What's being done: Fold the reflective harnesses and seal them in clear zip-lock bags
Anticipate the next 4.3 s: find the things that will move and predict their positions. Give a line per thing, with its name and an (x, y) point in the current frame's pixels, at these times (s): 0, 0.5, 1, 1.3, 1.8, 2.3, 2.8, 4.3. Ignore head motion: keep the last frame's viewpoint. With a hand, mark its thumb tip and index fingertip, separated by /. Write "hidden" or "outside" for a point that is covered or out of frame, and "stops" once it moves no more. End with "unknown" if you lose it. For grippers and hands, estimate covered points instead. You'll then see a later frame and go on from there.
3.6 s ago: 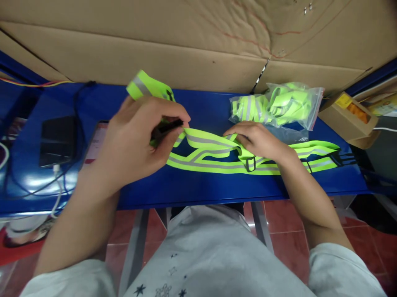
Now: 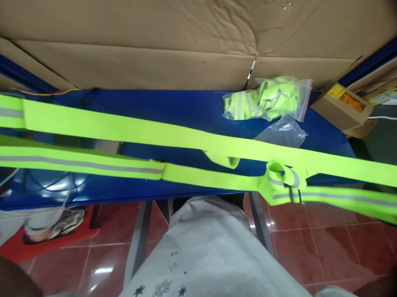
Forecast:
neon yellow reflective harness: hidden hidden (239, 143) (247, 143) (253, 146) (258, 147) (250, 149) (234, 156)

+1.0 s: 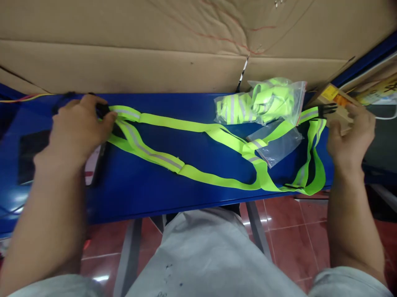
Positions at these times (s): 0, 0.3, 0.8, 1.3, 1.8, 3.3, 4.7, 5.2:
neon yellow reflective harness: (233, 148) (241, 151) (247, 154) (253, 156) (244, 157) (228, 165) (220, 161) (220, 166)
left hand: (119, 114)/(107, 100) (227, 167)/(235, 153) (238, 154)/(235, 148) (252, 160)/(249, 153) (237, 159)/(235, 155) (221, 174)/(222, 152) (119, 89)/(106, 92) unknown
right hand: (330, 122)/(344, 104) (262, 155)/(257, 150) (265, 150)/(260, 147) (267, 145)/(265, 145) (273, 137)/(265, 139) (276, 179)/(267, 164) unknown

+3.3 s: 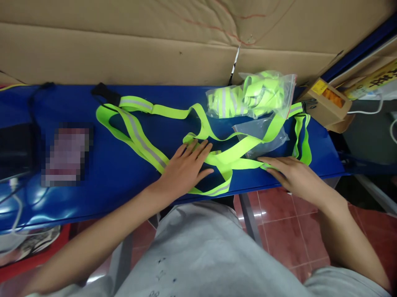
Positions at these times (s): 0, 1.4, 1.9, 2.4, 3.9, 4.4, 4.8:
neon yellow reflective harness: (220, 158) (214, 156) (212, 160) (207, 170) (195, 165) (144, 193) (160, 187)
left hand: (213, 168)/(214, 146) (103, 80)/(89, 83) unknown

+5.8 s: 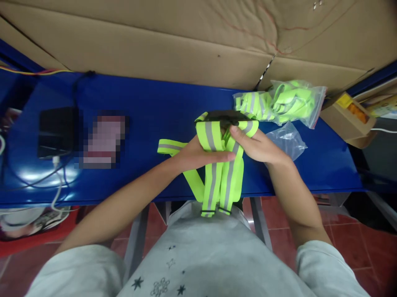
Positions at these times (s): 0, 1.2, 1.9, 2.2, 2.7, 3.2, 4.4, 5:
neon yellow reflective harness: (220, 161) (233, 165) (234, 157) (233, 158) (231, 168) (234, 169) (233, 173) (227, 169)
left hand: (235, 157)/(237, 136) (258, 181)/(264, 172) (254, 177)/(267, 173) (260, 165)/(261, 174) (255, 180)/(271, 175) (251, 189)/(268, 183) (250, 201)/(259, 194) (243, 185)/(246, 178)
right hand: (229, 126)/(211, 127) (235, 122)/(233, 116) (231, 118)/(241, 131) (229, 115)/(227, 125) (225, 148)/(227, 145) (230, 139)/(223, 138) (230, 138)/(238, 153) (227, 171)/(220, 139)

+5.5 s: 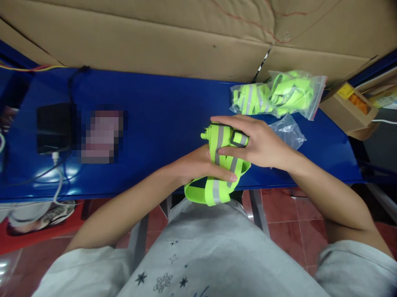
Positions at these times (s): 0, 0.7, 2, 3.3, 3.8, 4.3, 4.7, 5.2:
neon yellow reflective harness: (223, 158) (245, 121) (222, 131) (227, 146) (217, 137) (233, 129) (221, 143) (202, 159)
left hand: (242, 182)/(241, 164) (217, 155)/(219, 152) (245, 168)/(247, 152) (232, 169)/(225, 171) (224, 156)/(219, 160) (223, 146)/(209, 117) (216, 153)/(209, 126) (207, 168)/(199, 148)
right hand: (220, 151)/(208, 122) (253, 105)/(256, 71) (223, 141)/(200, 98) (230, 124)/(224, 122) (209, 140)/(213, 119) (238, 126)/(237, 117) (228, 147)/(225, 133) (242, 154)/(237, 133)

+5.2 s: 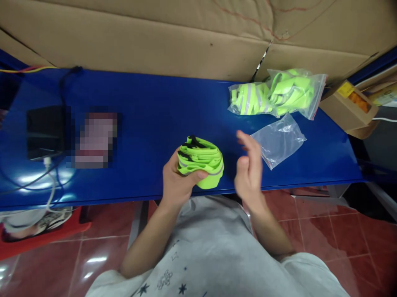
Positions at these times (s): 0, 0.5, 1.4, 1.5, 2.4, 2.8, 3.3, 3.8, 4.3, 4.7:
neon yellow reflective harness: (201, 162) (237, 192) (223, 182) (222, 178) (224, 166) (234, 167) (215, 133) (206, 150) (208, 155) (208, 151)
clear zip-lock bag: (279, 140) (251, 144) (255, 141) (256, 138) (231, 142) (228, 156) (213, 134) (209, 140) (209, 149) (208, 145)
left hand: (205, 172)/(198, 150) (247, 208)/(240, 175) (233, 194)/(216, 153) (233, 191)/(225, 161) (225, 174)/(224, 160) (232, 200)/(222, 169) (231, 143)/(223, 113) (218, 126)/(221, 116) (206, 125)/(215, 134) (199, 118)/(212, 127)
right hand: (242, 157)/(237, 135) (244, 166)/(240, 167) (240, 184)/(232, 181) (240, 184)/(233, 180) (216, 190)/(217, 172) (240, 181)/(238, 165) (218, 126)/(219, 118) (223, 124)/(218, 104) (231, 133)/(232, 131) (231, 129)/(236, 132)

